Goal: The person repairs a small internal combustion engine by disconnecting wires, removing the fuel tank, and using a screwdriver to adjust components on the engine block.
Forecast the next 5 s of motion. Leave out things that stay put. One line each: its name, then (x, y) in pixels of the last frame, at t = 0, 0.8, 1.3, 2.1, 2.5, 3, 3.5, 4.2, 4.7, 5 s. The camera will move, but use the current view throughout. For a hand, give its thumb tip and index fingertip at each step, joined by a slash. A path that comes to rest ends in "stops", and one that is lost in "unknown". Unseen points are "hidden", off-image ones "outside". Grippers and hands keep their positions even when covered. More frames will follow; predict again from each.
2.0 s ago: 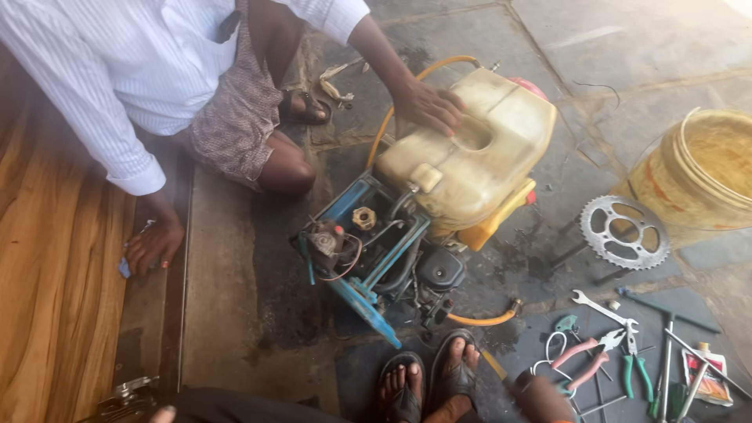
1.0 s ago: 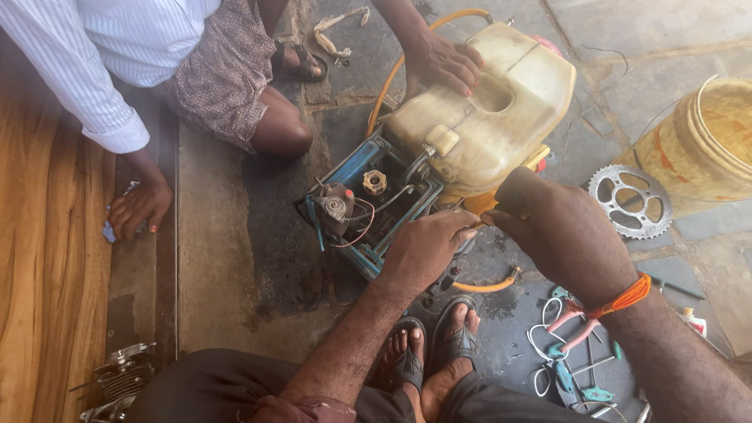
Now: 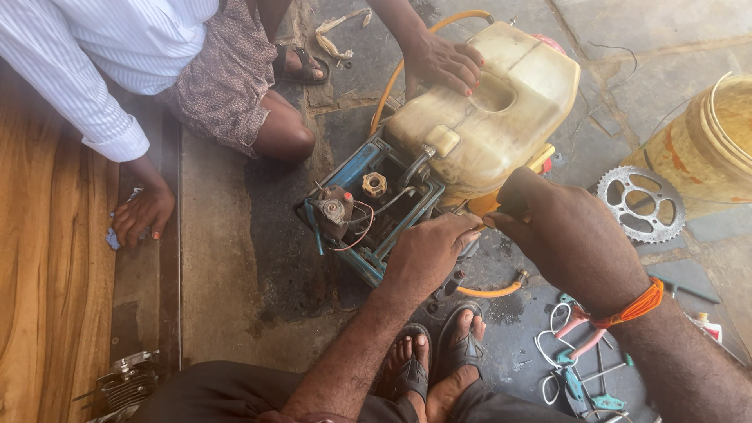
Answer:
screwdriver with green handle and yellow shaft: (493, 217) (487, 213) (475, 211) (482, 220) (488, 218) (495, 224) (499, 223) (594, 310) (535, 336) (532, 338)
left hand: (478, 235)/(477, 219) (470, 234)/(472, 216) (470, 238)/(471, 222) (477, 238)/(473, 227) (483, 234)/(476, 224) (494, 242)/(481, 223) (492, 244)/(484, 223) (457, 259)/(484, 231) (459, 263)/(474, 238) (441, 276)/(478, 234)
right hand: (490, 220)/(513, 206) (483, 214)/(509, 198) (475, 214)/(496, 208) (486, 228)/(487, 219) (488, 224)/(483, 200) (490, 223)/(517, 207) (507, 229)/(504, 213) (624, 335)/(623, 325) (534, 359)/(544, 346) (532, 360)/(539, 349)

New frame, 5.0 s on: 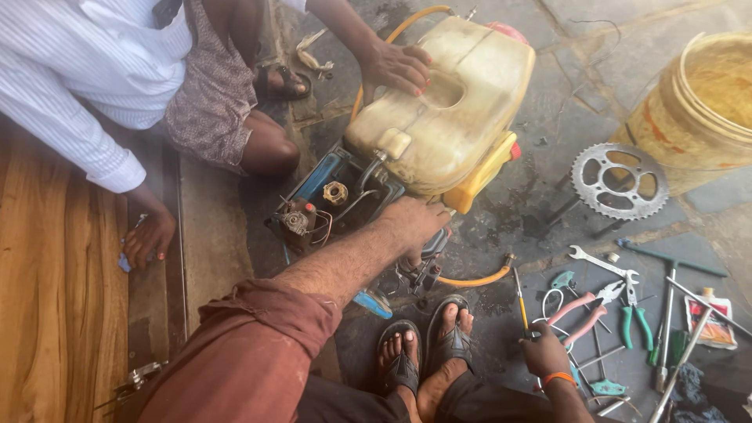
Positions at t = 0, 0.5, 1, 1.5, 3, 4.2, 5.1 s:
engine sprayer with cream tank and blue frame: (401, 165) (401, 165) (401, 165) (401, 165) (422, 162) (429, 158) (429, 158)
screwdriver with green handle and yellow shaft: (524, 317) (521, 319) (519, 319) (516, 322) (516, 322) (479, 298) (447, 322)
black air filter cover: (435, 241) (439, 231) (451, 213) (303, 344) (303, 299) stops
left hand: (405, 264)/(440, 220) (418, 261)/(439, 216) (437, 258)/(445, 197) (313, 367)/(299, 335) (369, 218)/(340, 203) (453, 221)/(467, 227) (405, 325)/(412, 314)
right hand: (525, 339)/(533, 327) (520, 344)/(526, 330) (517, 343)/(528, 330) (500, 307)/(516, 298) (485, 170)/(476, 174) (496, 343)/(480, 329) (473, 354)/(465, 314)

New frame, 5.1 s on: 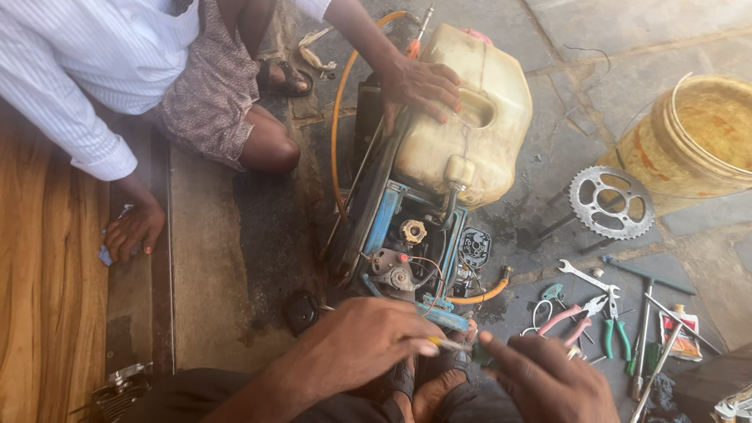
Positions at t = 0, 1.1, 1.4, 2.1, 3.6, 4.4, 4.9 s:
screwdriver with green handle and yellow shaft: (465, 348) (509, 169) (501, 165) (492, 165) (483, 184) (504, 177) (455, 177)
left hand: (431, 352)/(435, 339) (462, 198)/(445, 194) (460, 197)/(443, 193) (457, 198)/(441, 194) (454, 205)/(440, 194) (465, 202)/(451, 198) (461, 200)/(448, 193)
right hand: (491, 382)/(486, 341) (536, 160)/(554, 147) (524, 156)/(545, 145) (512, 153)/(533, 143) (495, 180)/(497, 179) (528, 176)/(521, 166) (480, 181)/(484, 180)

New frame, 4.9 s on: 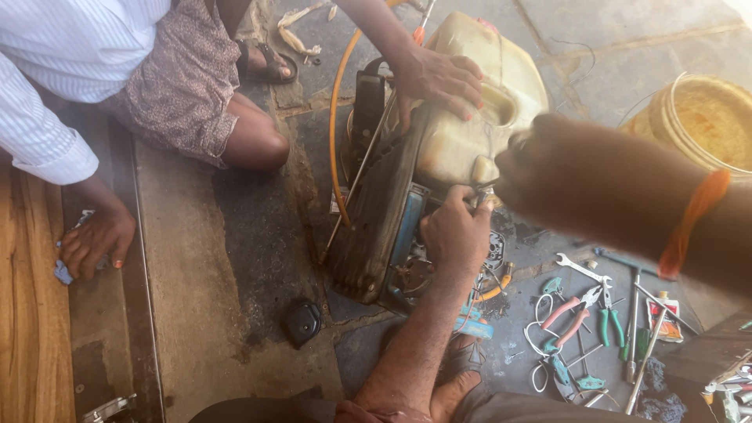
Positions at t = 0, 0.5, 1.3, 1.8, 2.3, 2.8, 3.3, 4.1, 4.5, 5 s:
screwdriver with green handle and yellow shaft: (498, 180) (529, 153) (538, 168) (535, 156) (528, 163) (527, 162) (529, 159) (527, 164) (521, 158) (509, 179)
right hand: (535, 186)/(539, 185) (545, 146)/(584, 115) (545, 167)/(533, 140) (547, 157)/(574, 131) (547, 153)/(585, 131) (534, 145)/(573, 115) (541, 129)/(587, 133) (540, 141)/(586, 149) (537, 167)/(559, 149) (551, 167)/(542, 160)

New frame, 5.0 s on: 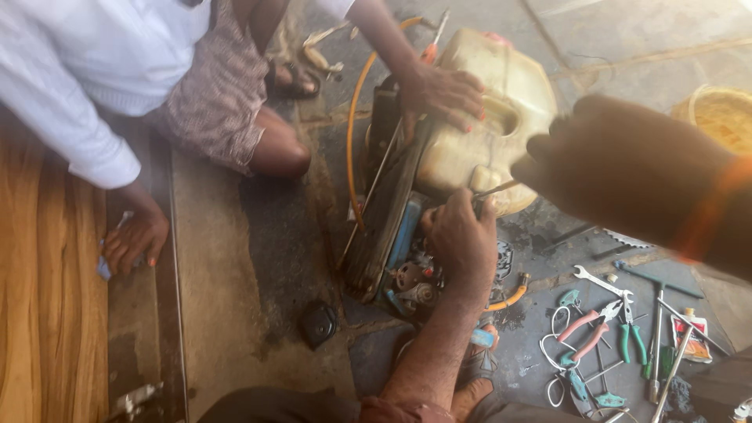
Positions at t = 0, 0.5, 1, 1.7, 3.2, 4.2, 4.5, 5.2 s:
screwdriver with green handle and yellow shaft: (511, 184) (532, 186) (539, 189) (524, 185) (510, 186) (510, 186) (529, 187) (484, 184)
right hand: (551, 173)/(542, 167) (556, 191)/(557, 179) (585, 198)/(588, 188) (570, 189)/(573, 185) (585, 188)/(553, 169) (579, 212)/(560, 189) (562, 197)/(564, 188) (533, 191)/(530, 187)

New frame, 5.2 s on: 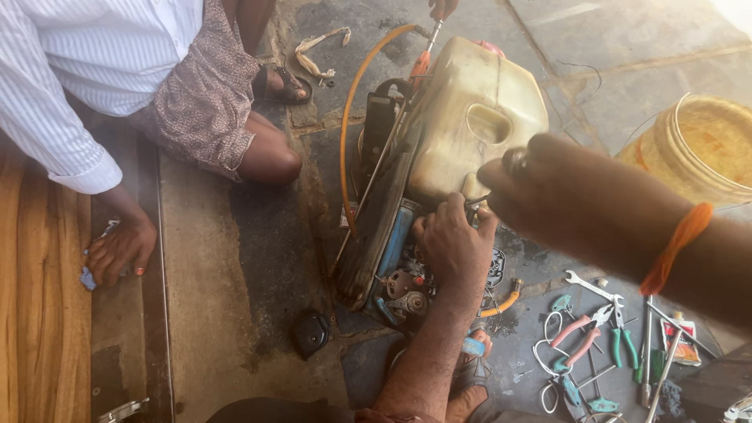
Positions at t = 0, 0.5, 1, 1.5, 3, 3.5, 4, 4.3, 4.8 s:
screwdriver with green handle and yellow shaft: (484, 197) (671, 246) (652, 366) (658, 378) stops
pink-handled pliers: (584, 330) (584, 330) (584, 330) (607, 343) (572, 315) (509, 252) (497, 251) (494, 258) (524, 316)
left hand: (480, 208)/(464, 208) (480, 209)/(452, 208) (509, 235)/(487, 232) (516, 244)/(498, 243) (477, 228)/(467, 217) (463, 230)/(452, 227) (433, 203)/(429, 210) (424, 198)/(421, 195) (435, 202)/(430, 198)
right hand: (530, 196)/(527, 192) (619, 268)/(626, 269) (588, 353)/(603, 355) (560, 339)/(596, 348) (544, 318)/(515, 297) (495, 272)/(485, 264) (486, 271)/(498, 284) (483, 290)/(472, 279) (506, 323)/(499, 326)

